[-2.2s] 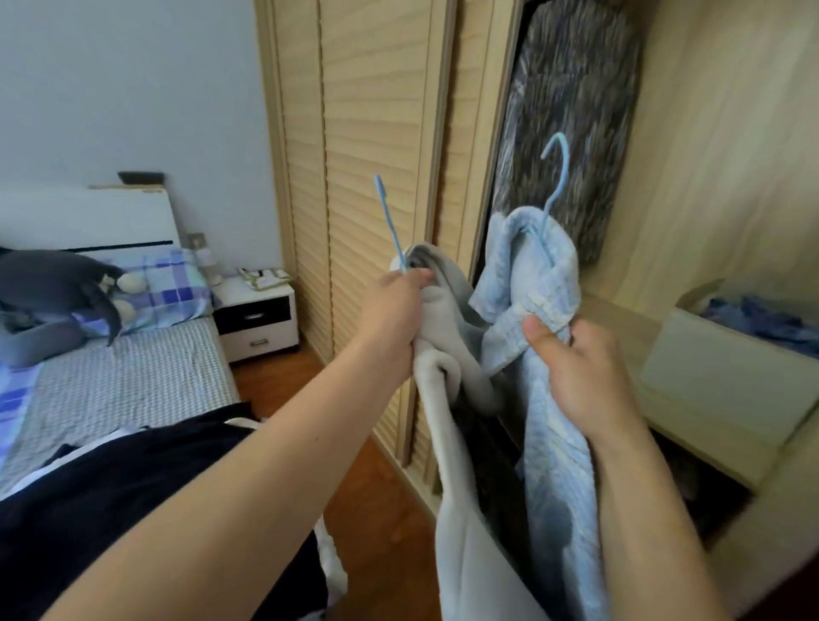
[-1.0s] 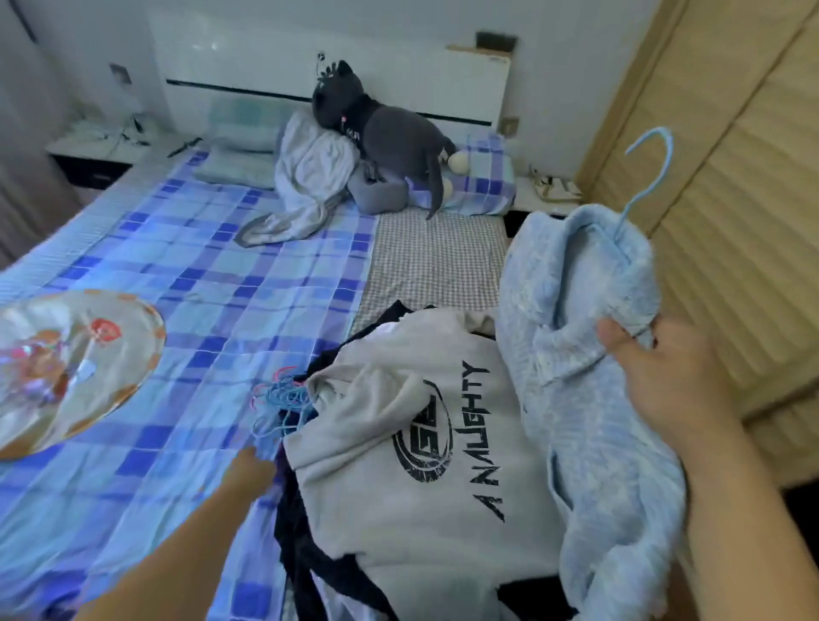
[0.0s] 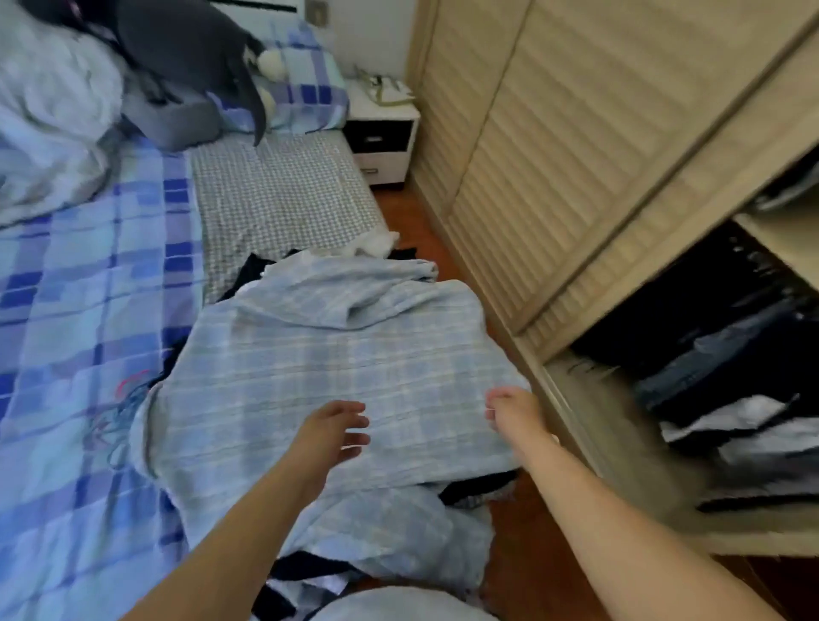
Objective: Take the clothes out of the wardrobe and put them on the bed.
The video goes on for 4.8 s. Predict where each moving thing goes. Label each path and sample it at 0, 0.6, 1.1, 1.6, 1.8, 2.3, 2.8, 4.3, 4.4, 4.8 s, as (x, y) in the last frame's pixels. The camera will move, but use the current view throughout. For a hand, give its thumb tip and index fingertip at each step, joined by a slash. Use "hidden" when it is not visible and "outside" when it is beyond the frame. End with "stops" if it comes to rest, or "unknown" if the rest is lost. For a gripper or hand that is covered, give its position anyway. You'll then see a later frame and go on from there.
left hand: (358, 420)/(366, 411) outside outside outside outside outside outside unknown
right hand: (492, 404)/(481, 406) outside outside outside outside outside outside unknown

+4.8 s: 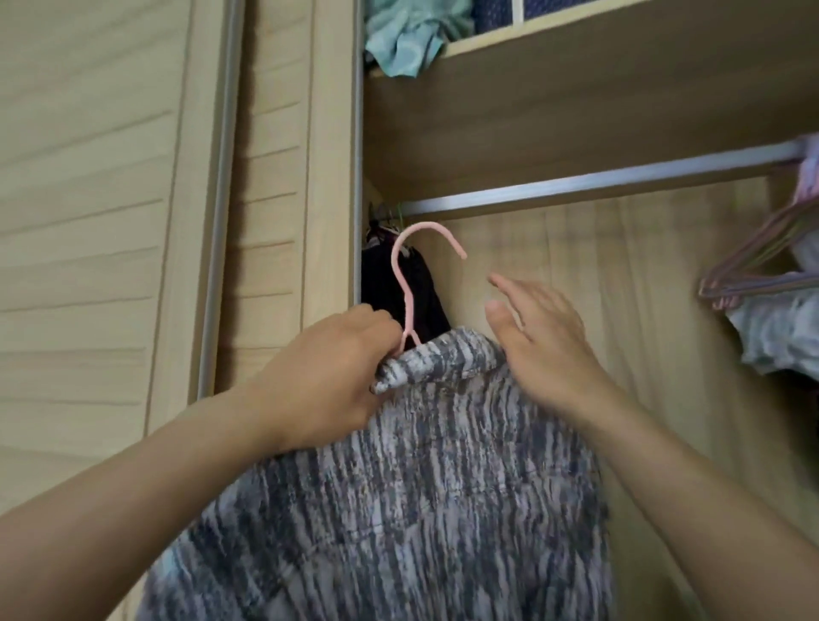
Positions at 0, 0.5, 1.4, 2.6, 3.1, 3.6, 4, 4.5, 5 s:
gray streak-patterned shirt: (416, 499) (442, 464) (439, 470) (443, 476) (435, 474) (422, 511) outside hidden hidden
black and gray hooded jacket: (403, 294) (403, 294) (547, 334) (569, 328) (553, 309) (633, 378) (764, 446) outside hidden
red and white patterned jacket: hidden hidden (465, 298) (492, 326) stops
left hand: (403, 384)/(388, 367) (384, 387)/(368, 372) (378, 387)/(349, 374) (379, 390)/(352, 373) (379, 391)/(352, 377) (404, 393)/(371, 388) (430, 523)/(369, 555) unknown
right hand: (491, 298)/(481, 281) (433, 278)/(411, 274) (514, 253)/(516, 252) (511, 260)/(528, 271) (534, 237)/(534, 237) (616, 258)/(619, 252) (777, 241)/(779, 237) unknown

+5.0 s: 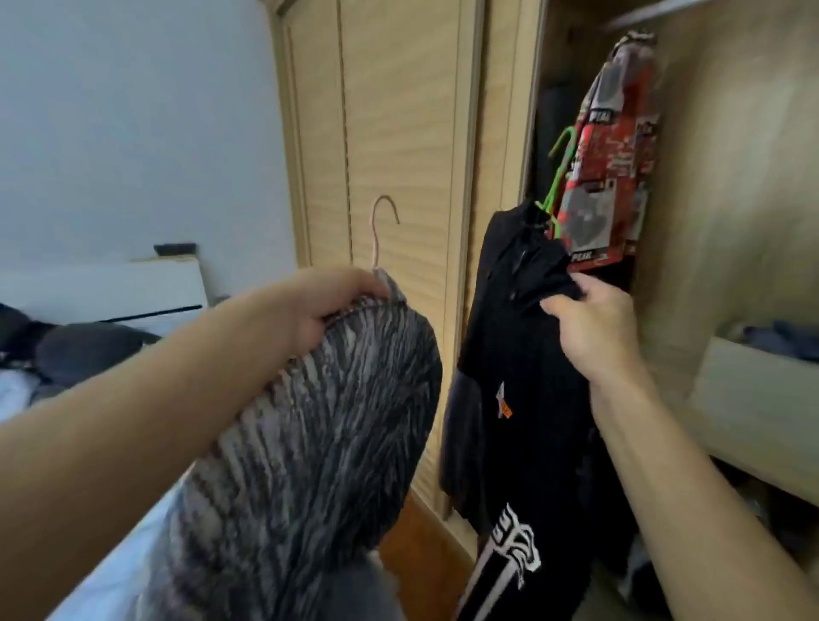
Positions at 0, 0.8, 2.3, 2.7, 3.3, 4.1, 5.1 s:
gray streak-patterned shirt: (301, 461) (510, 472) outside (352, 559) (352, 559) hidden hidden
black and gray hooded jacket: (525, 423) (637, 428) (166, 511) outside outside hidden hidden
left hand: (386, 303)/(386, 317) (565, 251)/(553, 257) outside outside (387, 591)/(397, 590) (541, 193)/(549, 192) (530, 129)/(533, 114)
right hand: (540, 297)/(533, 283) (653, 322)/(649, 299) outside outside outside/(503, 615) (660, 182)/(641, 188) (643, 74)/(637, 80)

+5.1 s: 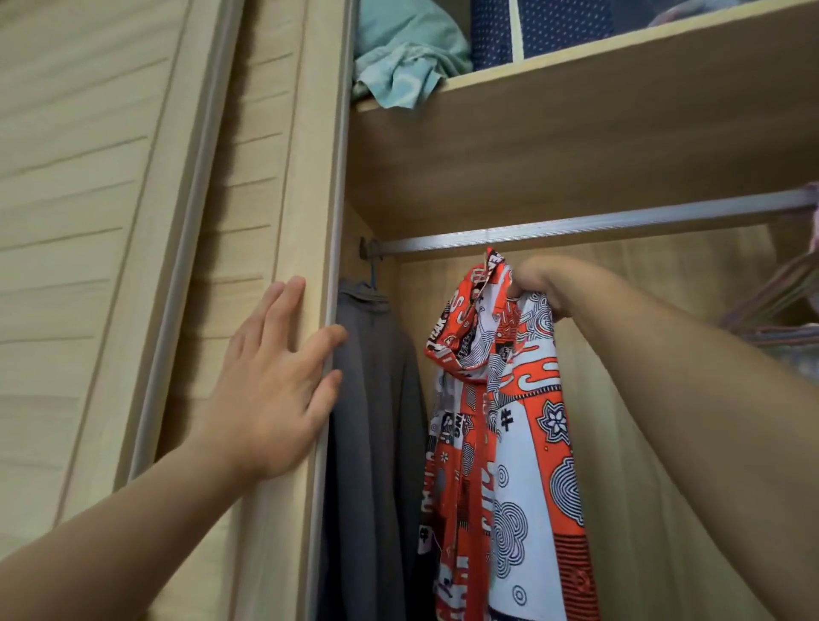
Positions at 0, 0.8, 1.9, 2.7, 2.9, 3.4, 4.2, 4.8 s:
red and white patterned jacket: (505, 448) (635, 451) (588, 417) (419, 502) (387, 520) (391, 529) (399, 537) (393, 570)
gray denim jacket: (374, 455) (393, 450) (491, 420) (505, 302) (478, 343) (516, 388) (527, 391) (557, 436)
left hand: (334, 371)/(336, 337) (380, 337)/(359, 303) (471, 277)/(477, 285) (429, 375)/(435, 370) (354, 405)/(368, 394) (347, 420)/(356, 412) (348, 425)/(351, 419) (370, 432)/(350, 424)
right hand: (516, 297)/(514, 304) (610, 279)/(626, 290) (580, 280)/(586, 279) (571, 250)/(573, 288) (457, 254)/(451, 274) (489, 298)/(491, 271) (529, 299)/(524, 309) (560, 393)/(554, 395)

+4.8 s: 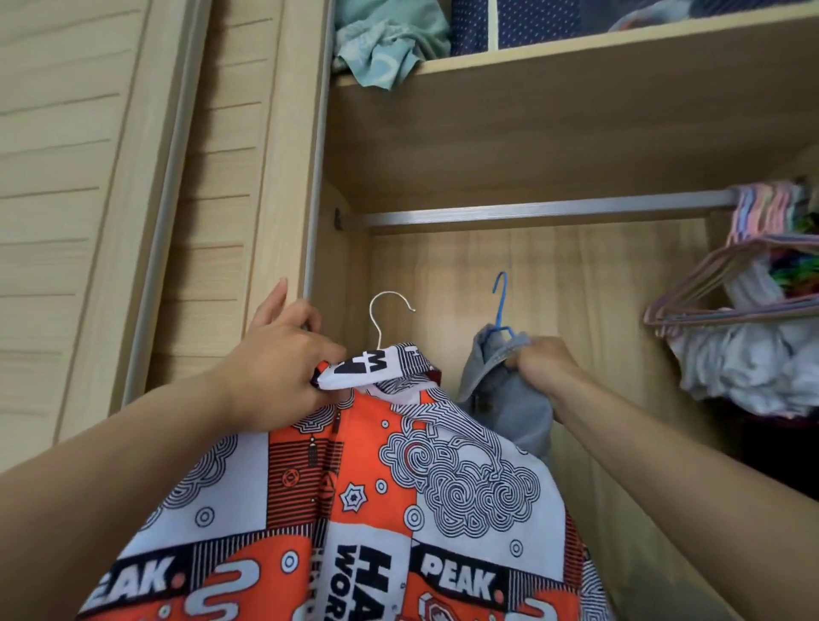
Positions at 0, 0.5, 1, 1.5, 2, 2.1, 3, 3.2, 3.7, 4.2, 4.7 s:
red and white patterned jacket: (358, 506) outside hidden hidden hidden hidden hidden hidden hidden hidden hidden
gray denim jacket: (505, 397) (588, 508) hidden hidden hidden hidden hidden hidden hidden hidden hidden
left hand: (341, 386)/(324, 380) outside unknown
right hand: (509, 359)/(504, 361) (623, 264)/(600, 263) unknown

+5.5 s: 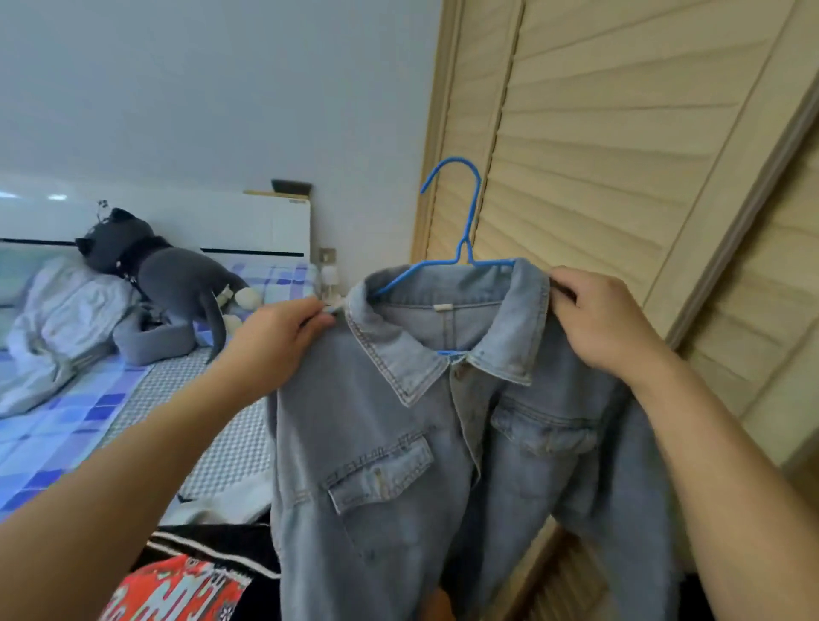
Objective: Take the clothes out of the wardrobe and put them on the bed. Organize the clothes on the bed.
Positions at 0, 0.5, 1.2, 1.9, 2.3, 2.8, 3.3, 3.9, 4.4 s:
red and white patterned jacket: (179, 589) (179, 589) (179, 589) (179, 589) (179, 589) outside outside outside outside
gray denim jacket: (454, 455) (458, 403) (270, 382) (256, 423) stops
left hand: (328, 316)/(307, 338) (284, 359)/(285, 356) (135, 447)/(122, 444) (89, 614)/(84, 608) outside outside outside outside outside
right hand: (550, 287)/(544, 303) (445, 280)/(443, 291) (174, 356)/(165, 362) (145, 506)/(124, 517) outside outside outside outside outside

